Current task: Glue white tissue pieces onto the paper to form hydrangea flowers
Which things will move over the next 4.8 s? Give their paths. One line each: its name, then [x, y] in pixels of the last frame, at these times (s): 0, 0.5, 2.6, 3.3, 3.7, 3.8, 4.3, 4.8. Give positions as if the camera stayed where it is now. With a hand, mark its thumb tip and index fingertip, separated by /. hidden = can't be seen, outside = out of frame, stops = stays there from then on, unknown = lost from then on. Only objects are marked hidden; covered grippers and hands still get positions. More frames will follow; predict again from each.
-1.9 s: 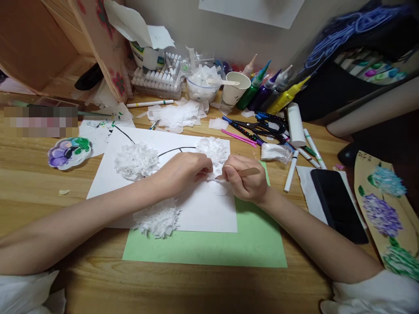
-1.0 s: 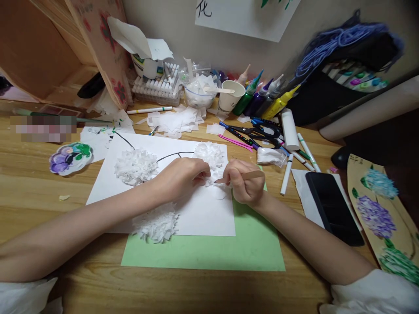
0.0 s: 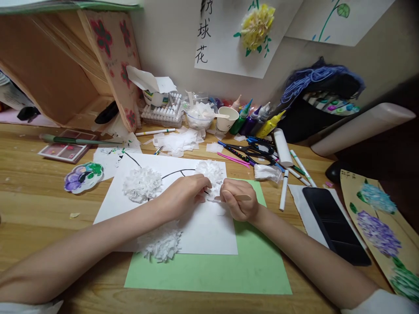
white sheet with tissue hydrangeas: [173, 201] [173, 201] [173, 201] [163, 202] [162, 210] [163, 217] [197, 174] [226, 171]
pointed wooden craft stick: [232, 198] [258, 173] [259, 187] [226, 151] [230, 154] [230, 159] [324, 238] [288, 308]
small white tissue piece: hidden hidden [201, 196] [103, 171] [35, 168] [28, 170] [46, 163] [133, 198]
left hand: [201, 194]/[209, 192] [198, 178]/[210, 176] [193, 190]/[195, 192] [89, 177]/[84, 163] [44, 167]/[35, 155] [29, 169]/[22, 157] [53, 170]/[53, 162] [131, 211]/[133, 181]
right hand: [224, 192]/[225, 204] [260, 161]/[243, 171] [250, 190]/[240, 184] [224, 165]/[226, 163] [223, 171]/[232, 166] [225, 177]/[238, 172] [295, 217]/[321, 232] [279, 270]/[291, 299]

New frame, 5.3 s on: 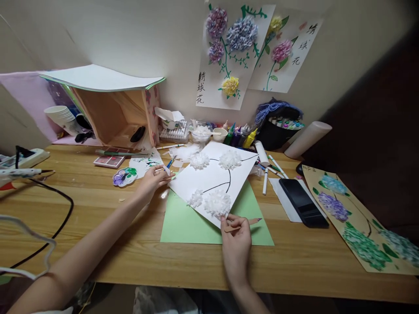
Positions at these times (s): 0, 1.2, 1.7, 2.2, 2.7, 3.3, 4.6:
pointed wooden craft stick: [242, 225] [204, 198] [190, 209] [191, 201] [193, 191] [191, 202] [192, 183]
small white tissue piece: [166, 175] [183, 210] [186, 205] [184, 201] stops
left hand: [171, 173]/[165, 167] [174, 202]/[179, 193] [173, 196]/[177, 187] [171, 189]/[173, 186] stops
right hand: [224, 215]/[233, 227] [198, 196]/[195, 206] [180, 208]/[186, 214] [183, 198]/[188, 208] [189, 186]/[189, 200] [183, 200]/[187, 209] [187, 176]/[187, 191]

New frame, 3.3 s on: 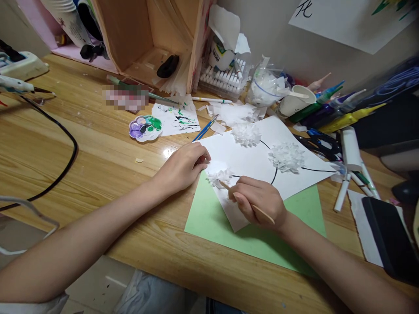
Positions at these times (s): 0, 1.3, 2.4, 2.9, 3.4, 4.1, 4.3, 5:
pointed wooden craft stick: [246, 201] [259, 172] [310, 167] [307, 187] [287, 192] [274, 183] [272, 183] [281, 191]
left hand: [204, 164]/[208, 163] [206, 163]/[208, 164] [231, 128]/[225, 130] [239, 177]/[239, 180] [232, 162]/[229, 164] [217, 158]/[214, 157] stops
right hand: [235, 195]/[232, 206] [256, 158]/[243, 180] [331, 150]/[303, 170] [312, 177]/[282, 194] [285, 186]/[269, 201] [270, 175]/[255, 193] [266, 175]/[255, 192] [279, 183]/[266, 203]

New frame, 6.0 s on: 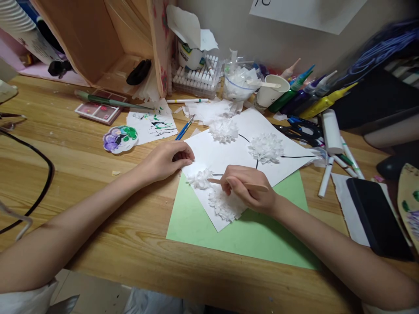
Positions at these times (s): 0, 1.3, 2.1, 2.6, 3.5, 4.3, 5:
white sheet with tissue hydrangeas: [237, 160] [237, 160] [237, 160] [237, 165] [210, 111] [221, 101] [226, 175]
pointed wooden craft stick: [238, 185] [248, 188] [260, 181] [301, 180] [310, 216] [361, 190] [320, 164]
left hand: [192, 161]/[193, 161] [193, 161]/[192, 161] [194, 159]/[192, 160] [204, 138]/[194, 141] [143, 158]/[149, 152] [223, 212]/[205, 180] [135, 150]/[149, 150]
right hand: [229, 180]/[228, 197] [242, 182]/[237, 200] [256, 174]/[244, 193] [303, 177]/[288, 178] [280, 215]/[271, 189] [349, 172]/[314, 153] [305, 163]/[288, 158]

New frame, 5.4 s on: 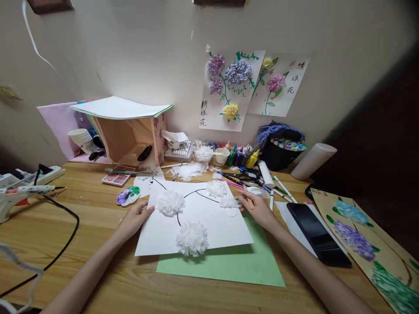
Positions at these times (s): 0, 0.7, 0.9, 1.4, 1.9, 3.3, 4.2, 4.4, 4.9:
pointed wooden craft stick: [247, 198] [247, 205] [244, 207] [245, 205] [243, 208] [246, 219] [244, 197] [247, 204] [239, 208]
small white tissue piece: hidden hidden hidden [186, 168] [223, 217] [221, 211] [224, 206] stops
right hand: [238, 197]/[234, 190] [238, 206]/[232, 202] [236, 208]/[230, 204] [237, 207]/[231, 200] [231, 216]/[235, 215] [250, 217]/[240, 226] [243, 183]/[238, 203] [245, 191]/[242, 212] [236, 200]/[237, 217]

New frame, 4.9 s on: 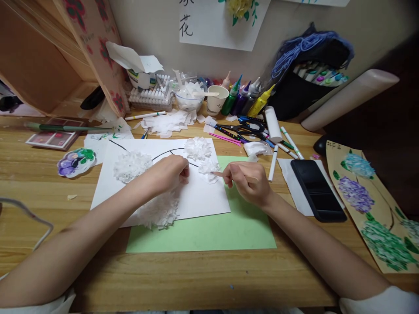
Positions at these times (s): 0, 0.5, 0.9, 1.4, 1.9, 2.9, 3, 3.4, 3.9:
pointed wooden craft stick: [234, 177] [236, 170] [234, 171] [269, 170] [272, 169] [224, 185] [223, 185] [224, 182] [227, 178]
small white tissue piece: [210, 173] [210, 171] [210, 171] [210, 171] [210, 171] [200, 175] stops
left hand: [182, 177]/[185, 180] [182, 178]/[186, 180] [181, 177]/[185, 179] [182, 176]/[184, 179] [182, 178]/[185, 180] [198, 172]/[196, 173] [198, 173]/[196, 173] [192, 179]/[194, 172] [192, 179]/[195, 173]
right hand: [231, 166]/[230, 187] [233, 156]/[230, 180] [232, 153]/[228, 178] [259, 170]/[256, 169] [259, 173]/[261, 175] [232, 178]/[218, 194] [227, 179]/[216, 193] [226, 173]/[221, 191] [225, 171]/[215, 182]

